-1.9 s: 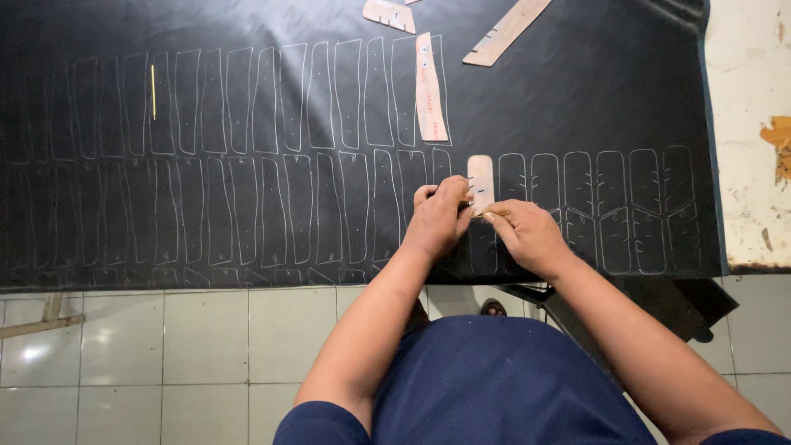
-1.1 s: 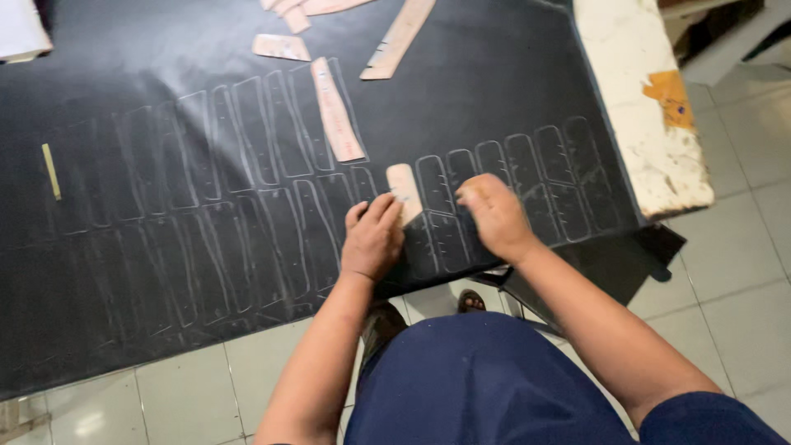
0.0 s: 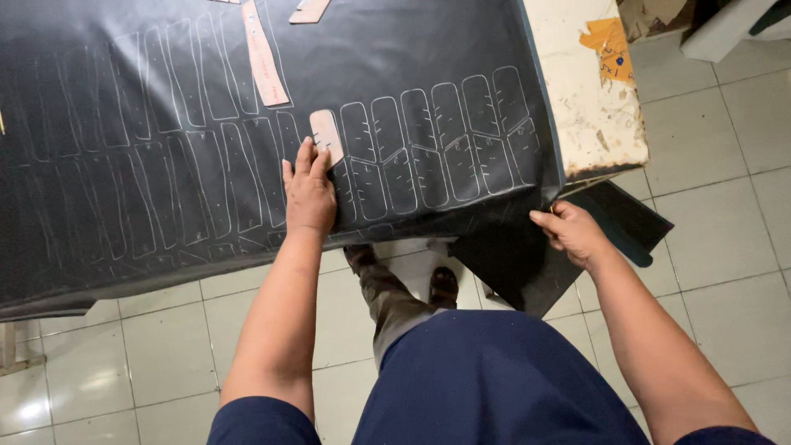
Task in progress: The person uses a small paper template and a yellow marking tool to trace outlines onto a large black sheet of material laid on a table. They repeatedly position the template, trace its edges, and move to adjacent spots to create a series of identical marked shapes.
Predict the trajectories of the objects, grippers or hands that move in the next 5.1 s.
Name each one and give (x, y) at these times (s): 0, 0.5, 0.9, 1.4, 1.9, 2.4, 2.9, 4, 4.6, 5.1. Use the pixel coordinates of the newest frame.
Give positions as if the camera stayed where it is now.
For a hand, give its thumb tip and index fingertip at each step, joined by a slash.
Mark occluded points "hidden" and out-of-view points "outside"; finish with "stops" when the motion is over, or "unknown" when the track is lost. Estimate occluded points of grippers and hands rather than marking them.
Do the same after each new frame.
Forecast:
large black sheet of material: (235, 138) (239, 144) (236, 148) (236, 148) (250, 175) (242, 167) (242, 165) (247, 172) stops
left hand: (324, 178)/(327, 150) (322, 176)/(326, 149) (321, 173)/(325, 147) (313, 170)/(324, 146) (320, 209)/(307, 180) (311, 239)/(290, 207) (268, 248)/(295, 206) (274, 242)/(300, 203) stops
right hand: (527, 208)/(535, 211) (554, 210)/(557, 204) (524, 268)/(528, 258) (509, 298)/(516, 301) (554, 302)/(558, 302) (557, 308)/(565, 314) (565, 306)/(568, 305) (578, 302)/(591, 301) stops

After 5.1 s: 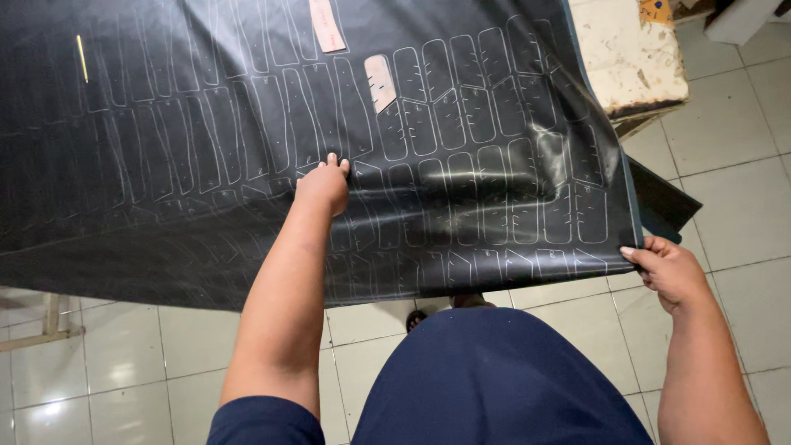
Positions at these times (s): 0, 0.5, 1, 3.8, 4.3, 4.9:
large black sheet of material: (294, 130) (292, 129) (291, 127) (266, 79) (262, 74) (271, 74)
left hand: (328, 190)/(346, 157) (327, 188)/(348, 157) (329, 188)/(349, 157) (389, 137)/(374, 119) (375, 143)/(356, 113) (380, 132)/(350, 106)

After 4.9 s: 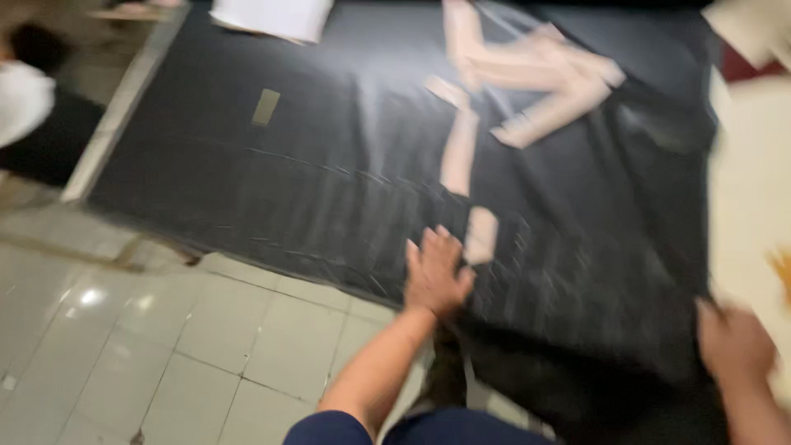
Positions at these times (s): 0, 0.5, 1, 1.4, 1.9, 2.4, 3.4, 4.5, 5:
large black sheet of material: (402, 185) (424, 200) (427, 214) (429, 247) (425, 247) (421, 242) (403, 248) (408, 243) (412, 244)
right hand: (688, 292)/(705, 306) (735, 408)/(740, 418) (601, 434)/(597, 434) outside (659, 427)/(655, 423) outside outside outside outside

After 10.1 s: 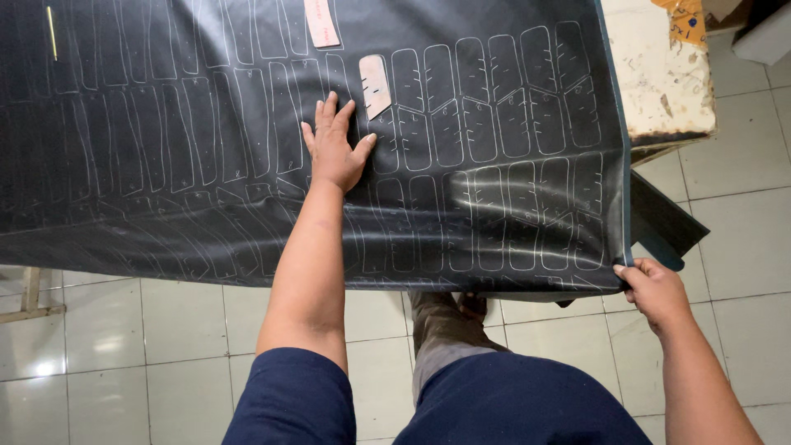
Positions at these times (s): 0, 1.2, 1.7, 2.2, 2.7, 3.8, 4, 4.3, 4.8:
small pink notched paper template: (374, 85) (374, 85) (374, 85) (374, 85) (374, 85) (374, 95) (376, 119) (373, 141) (372, 141)
left hand: (373, 139)/(350, 103) (373, 140)/(350, 104) (373, 140)/(351, 105) (373, 140)/(351, 103) (371, 138)/(352, 103) (372, 142)/(372, 121) (380, 166)/(375, 144) (370, 192)/(364, 170) (400, 266)/(392, 246)
right hand: (617, 267)/(616, 275) (614, 267)/(615, 274) (611, 267)/(611, 272) (625, 255)/(629, 271) (632, 259)/(635, 276) (626, 256)/(629, 272) (622, 254)/(627, 274) (623, 251)/(628, 272) (630, 256)/(636, 277)

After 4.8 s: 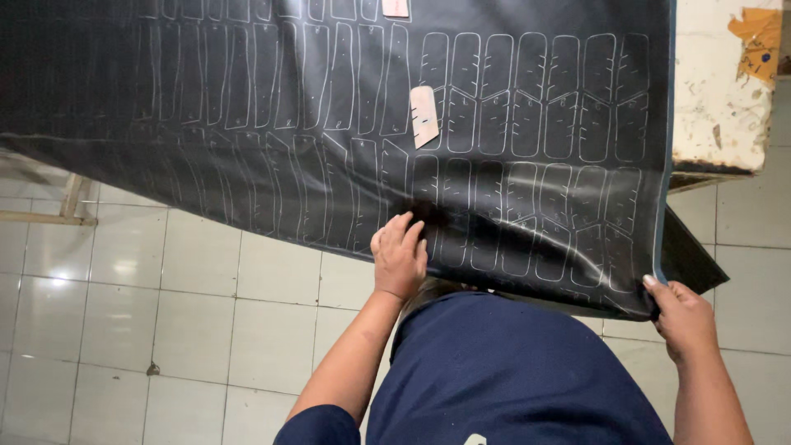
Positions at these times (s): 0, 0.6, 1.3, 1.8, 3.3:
left hand: (424, 243)/(420, 222) (426, 253)/(427, 235) (420, 243)/(417, 213) (420, 233)/(422, 205) (421, 219)/(423, 197)
right hand: (649, 279)/(651, 300) (650, 281)/(654, 304) (656, 284)/(659, 305) (656, 283)/(657, 304) (631, 284)/(629, 301)

